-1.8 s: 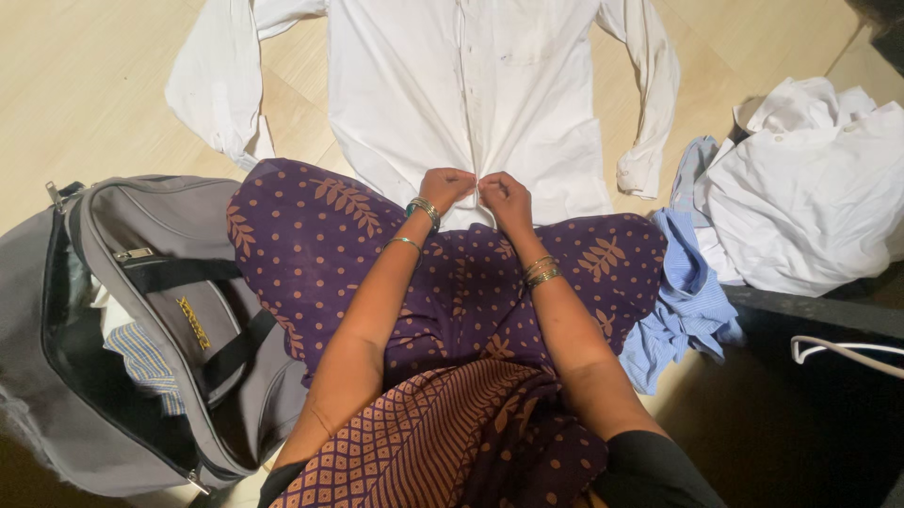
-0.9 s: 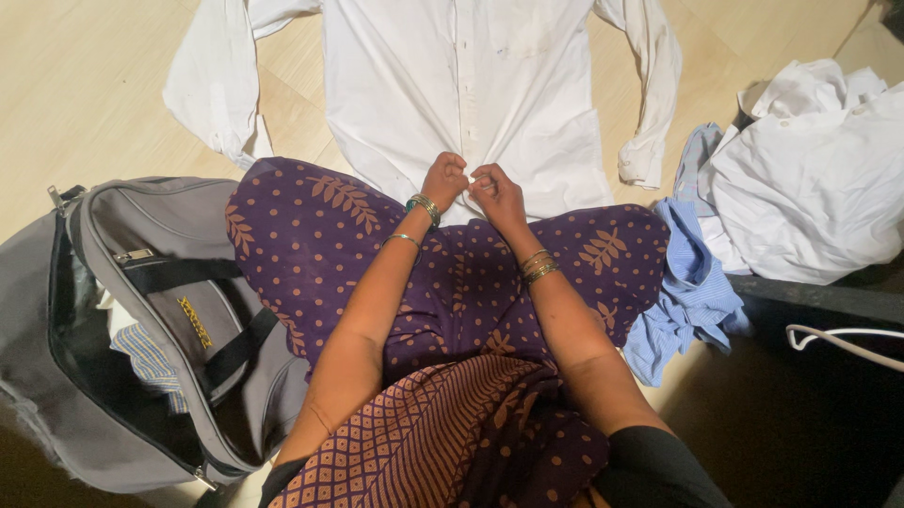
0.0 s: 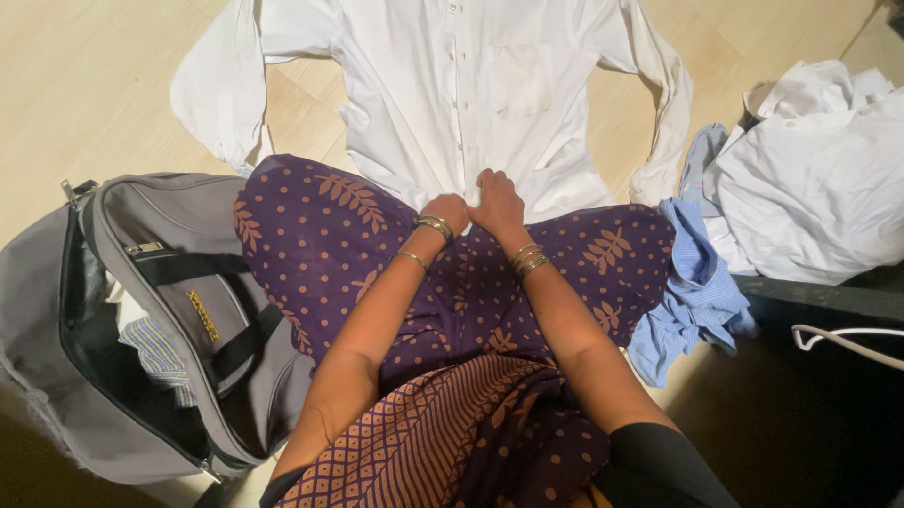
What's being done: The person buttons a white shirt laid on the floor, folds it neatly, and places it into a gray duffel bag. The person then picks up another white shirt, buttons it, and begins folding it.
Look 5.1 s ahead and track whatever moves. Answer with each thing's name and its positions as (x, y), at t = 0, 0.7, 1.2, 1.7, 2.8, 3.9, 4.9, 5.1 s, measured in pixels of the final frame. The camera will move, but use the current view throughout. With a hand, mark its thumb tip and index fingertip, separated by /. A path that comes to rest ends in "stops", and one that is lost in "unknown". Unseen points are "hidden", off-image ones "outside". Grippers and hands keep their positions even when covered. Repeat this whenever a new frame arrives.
white long-sleeved button-up shirt: (460, 102) (458, 99) (459, 100) (459, 101) (457, 114) stops
left hand: (462, 210)/(458, 212) (466, 184)/(465, 182) (470, 189)/(468, 183) (466, 186)/(464, 180) (463, 214)/(459, 212) (466, 186)/(466, 182) (456, 180)/(458, 174) (456, 185)/(455, 175)
right hand: (464, 203)/(482, 183) (477, 188)/(481, 183) (478, 188)/(479, 186) (477, 185)/(476, 188) (473, 181)/(483, 179) (477, 186)/(477, 184) (462, 199)/(476, 182) (465, 197)/(473, 183)

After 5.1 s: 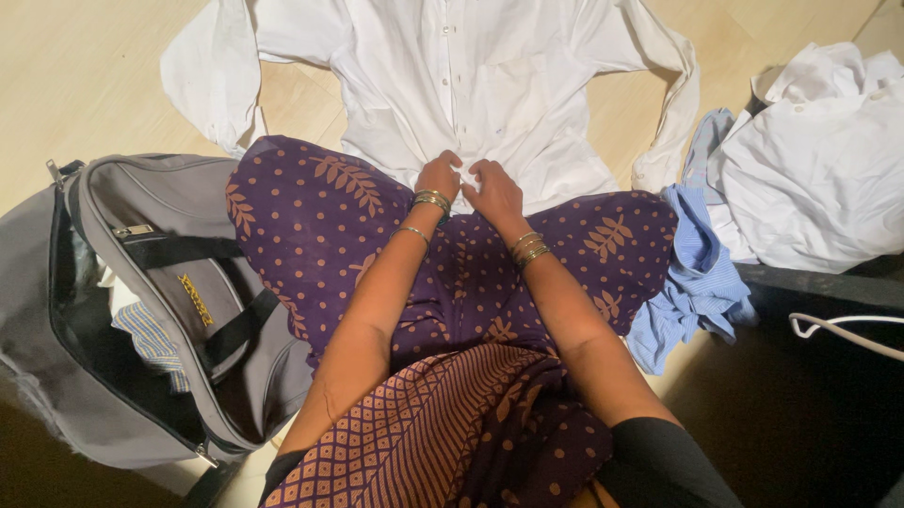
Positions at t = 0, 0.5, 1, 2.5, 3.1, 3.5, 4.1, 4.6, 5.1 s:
left hand: (456, 175)/(455, 164) (461, 175)/(457, 167) (463, 170)/(462, 171) (465, 167)/(462, 158) (473, 191)/(469, 191) (462, 190)/(462, 183) (441, 172)/(440, 169) (463, 167)/(467, 161) (466, 168)/(465, 162)
right hand: (465, 187)/(474, 173) (483, 178)/(482, 172) (480, 181)/(477, 171) (475, 171)/(478, 168) (478, 162)/(486, 161) (469, 185)/(485, 160) (477, 173)/(486, 172) stops

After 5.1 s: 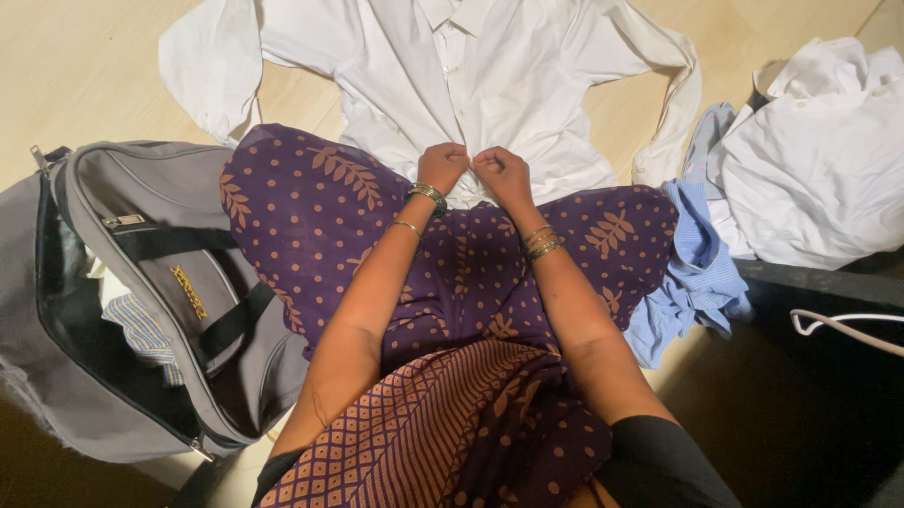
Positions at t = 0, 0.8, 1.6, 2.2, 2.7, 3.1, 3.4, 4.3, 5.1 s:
white long-sleeved button-up shirt: (460, 110) (460, 118) (460, 119) (464, 116) (465, 118) (464, 119) (465, 120) (464, 122) (464, 133)
left hand: (466, 160)/(465, 154) (470, 190)/(470, 187) (448, 163)/(444, 152) (473, 162)/(470, 149) (467, 156)/(469, 150) (466, 156)/(470, 146) (468, 152)/(467, 145) (466, 168)/(465, 159) (452, 160)/(449, 157)

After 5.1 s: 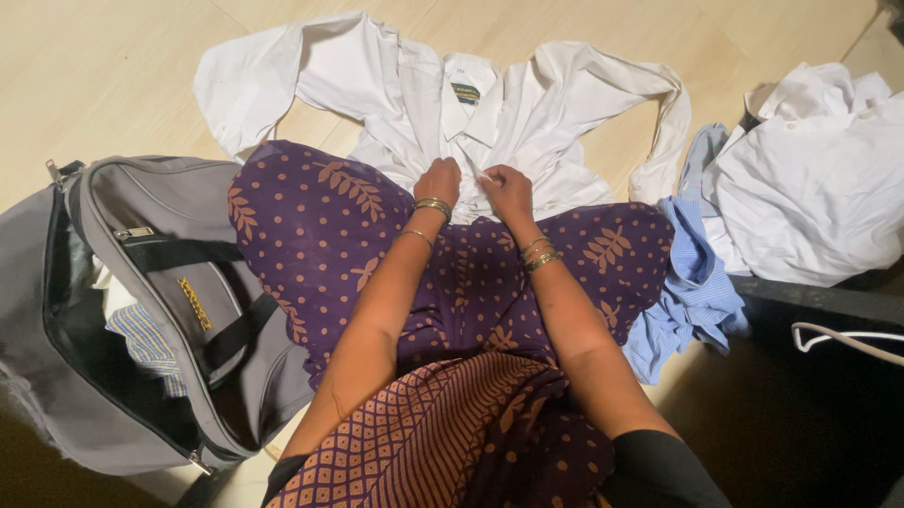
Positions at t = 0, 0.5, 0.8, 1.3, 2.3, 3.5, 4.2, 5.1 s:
white long-sleeved button-up shirt: (466, 148) (470, 147) (470, 145) (471, 147) (470, 149) (449, 109) (479, 72) (513, 128)
left hand: (454, 174)/(451, 172) (471, 174)/(471, 172) (469, 173)/(471, 169) (470, 173)/(467, 170) (469, 175)/(469, 169) (342, 79)/(336, 69) (359, 111)/(345, 79) (375, 125)/(361, 104)
right hand: (481, 180)/(486, 177) (480, 177)/(483, 174) (482, 175)/(480, 176) (475, 184)/(479, 180) (474, 185)/(481, 179) (451, 221)/(456, 188) (505, 165)/(546, 129) (512, 279)/(532, 233)

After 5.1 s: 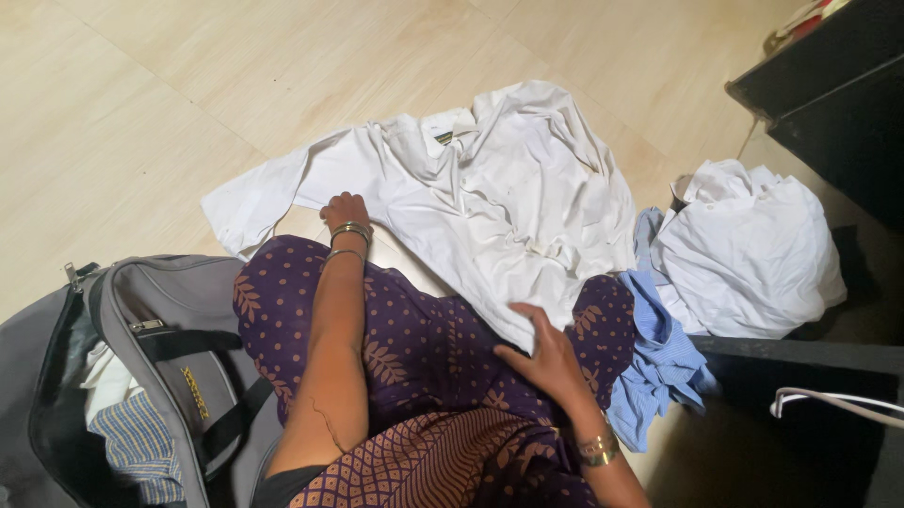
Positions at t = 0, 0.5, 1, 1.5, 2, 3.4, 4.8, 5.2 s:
white long-sleeved button-up shirt: (487, 219) (459, 215) (411, 238) (519, 244) (510, 130) (471, 116) (465, 144) (474, 141)
left hand: (364, 222)/(352, 206) (253, 162)/(272, 150) (7, 170)/(11, 119) (339, 85)/(347, 70) (435, 21)/outside (353, 195)/(335, 163) (387, 203)/(370, 194) (377, 200)/(370, 199)
right hand: (500, 352)/(514, 307) (566, 340)/(562, 313) (752, 310)/(799, 294) outside (592, 123)/(648, 69) (527, 249)/(537, 224) (452, 232)/(450, 195) (377, 198)/(374, 166)

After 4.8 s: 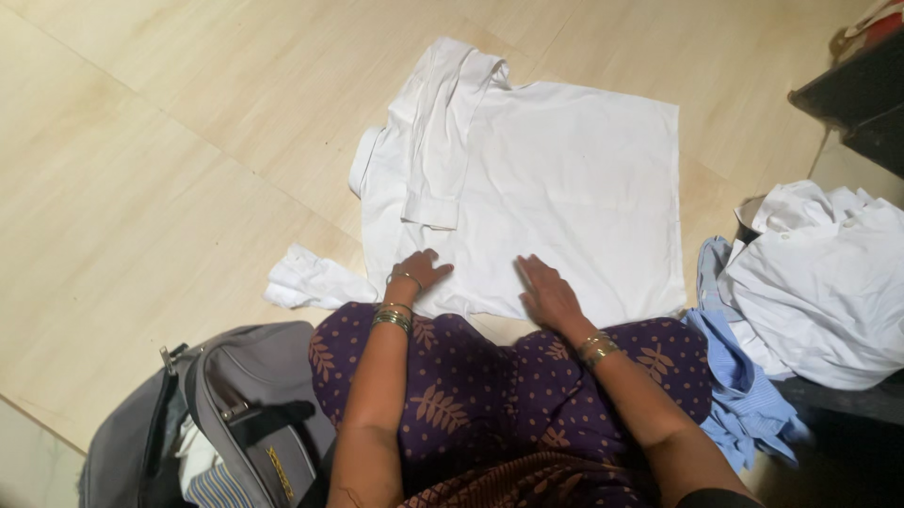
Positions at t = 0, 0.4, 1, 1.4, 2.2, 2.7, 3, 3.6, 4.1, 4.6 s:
white long-sleeved button-up shirt: (530, 205) (536, 198) (526, 194) (522, 194) (510, 199) (515, 195) (513, 197) (510, 196) (508, 203) (521, 200)
left hand: (452, 268)/(433, 257) (440, 262)/(432, 258) (448, 256)/(434, 250) (421, 228)/(394, 212) (383, 197)/(358, 179) (437, 255)/(437, 198) (446, 243)/(436, 204) (448, 239)/(434, 243) (440, 233)/(427, 240) (399, 239)/(390, 243)
right hand: (521, 296)/(517, 258) (441, 263)/(437, 231) (450, 138)/(455, 83) (535, 244)/(556, 219) (590, 243)/(624, 231) (443, 211)/(454, 181) (623, 217)/(650, 204) (448, 214)/(458, 186) (657, 228)/(684, 221) (687, 320)/(700, 319)

